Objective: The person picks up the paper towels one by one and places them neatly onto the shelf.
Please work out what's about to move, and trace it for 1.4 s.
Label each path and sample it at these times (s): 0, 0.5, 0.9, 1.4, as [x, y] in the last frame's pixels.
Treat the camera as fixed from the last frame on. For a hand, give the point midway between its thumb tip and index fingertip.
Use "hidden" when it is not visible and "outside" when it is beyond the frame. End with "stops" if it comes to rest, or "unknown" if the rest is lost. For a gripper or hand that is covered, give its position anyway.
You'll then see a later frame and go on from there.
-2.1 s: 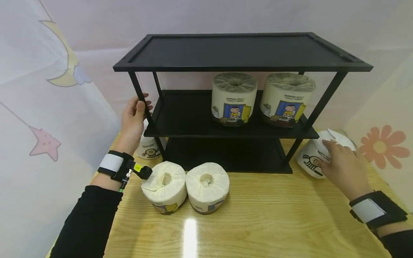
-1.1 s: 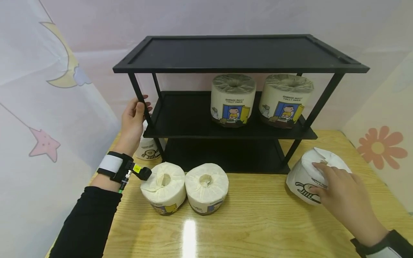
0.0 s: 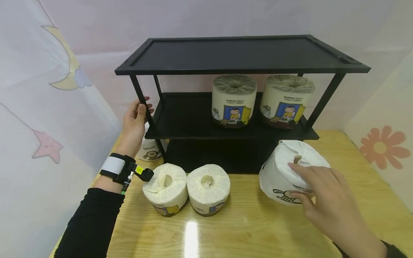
white toilet paper roll with striped cartoon: [293, 172] [278, 166] [270, 163] [258, 159]
right hand: [296, 179] [287, 175] [280, 174] [264, 173]

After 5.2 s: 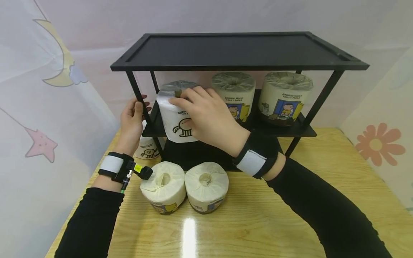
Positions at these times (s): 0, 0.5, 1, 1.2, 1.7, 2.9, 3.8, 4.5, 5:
white toilet paper roll with striped cartoon: [181, 111] [179, 106] [178, 104] [177, 102] [175, 99] stops
right hand: [181, 111] [184, 103] [179, 104] [177, 103] [172, 99] [171, 93] [183, 111] [210, 116] [246, 109]

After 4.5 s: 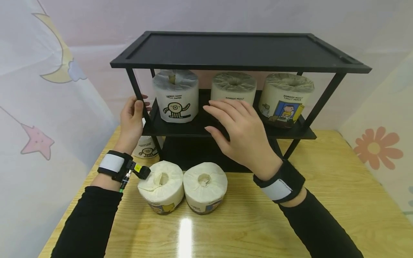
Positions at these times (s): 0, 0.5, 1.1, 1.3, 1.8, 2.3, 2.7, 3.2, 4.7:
left hand: [148, 99] [148, 99] [147, 99] [148, 100] [148, 100] [148, 99] [148, 99] [141, 117] [218, 199]
right hand: [211, 116] [248, 110] [302, 114] [326, 116] [348, 124] [310, 136] [297, 134] [296, 139] [296, 140]

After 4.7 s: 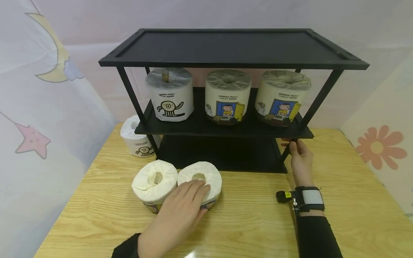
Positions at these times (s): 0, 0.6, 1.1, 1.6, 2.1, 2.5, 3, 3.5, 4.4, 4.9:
cream toilet paper roll with colorful cartoon: [200, 185] [201, 185] [214, 186] [231, 183] [244, 174] [254, 165] [255, 157] [256, 155] [260, 150] [262, 147]
left hand: [211, 199] [208, 191] [221, 191] [238, 185] [252, 178] [262, 168] [261, 159] [260, 155] [266, 147] [267, 145]

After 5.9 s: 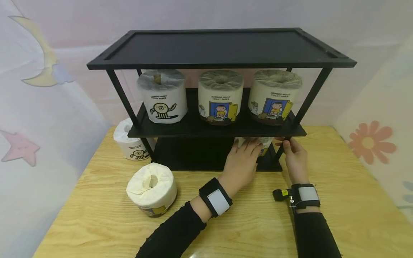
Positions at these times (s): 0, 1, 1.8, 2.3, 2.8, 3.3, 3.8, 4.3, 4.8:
cream toilet paper roll with colorful cartoon: [152, 189] [152, 189] [152, 189] [155, 189] [155, 188] [157, 184] [160, 178] [175, 172] [193, 158]
left hand: [264, 155] [249, 184] [178, 175] [165, 188] [165, 194] [167, 188] [167, 179] [180, 173] [198, 158]

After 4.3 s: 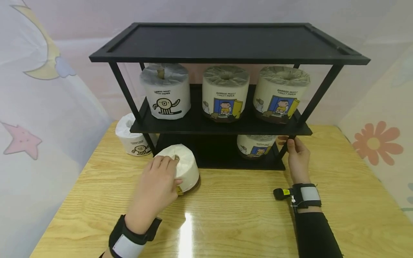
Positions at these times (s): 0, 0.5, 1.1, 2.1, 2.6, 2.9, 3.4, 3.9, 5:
cream toilet paper roll with colorful cartoon: [177, 169] [195, 155] [208, 150] [213, 148] [216, 146] [217, 145] [218, 144] stops
left hand: [182, 170] [201, 155] [218, 150] [221, 147] [225, 144] [227, 142] [230, 141] [231, 140] [235, 140]

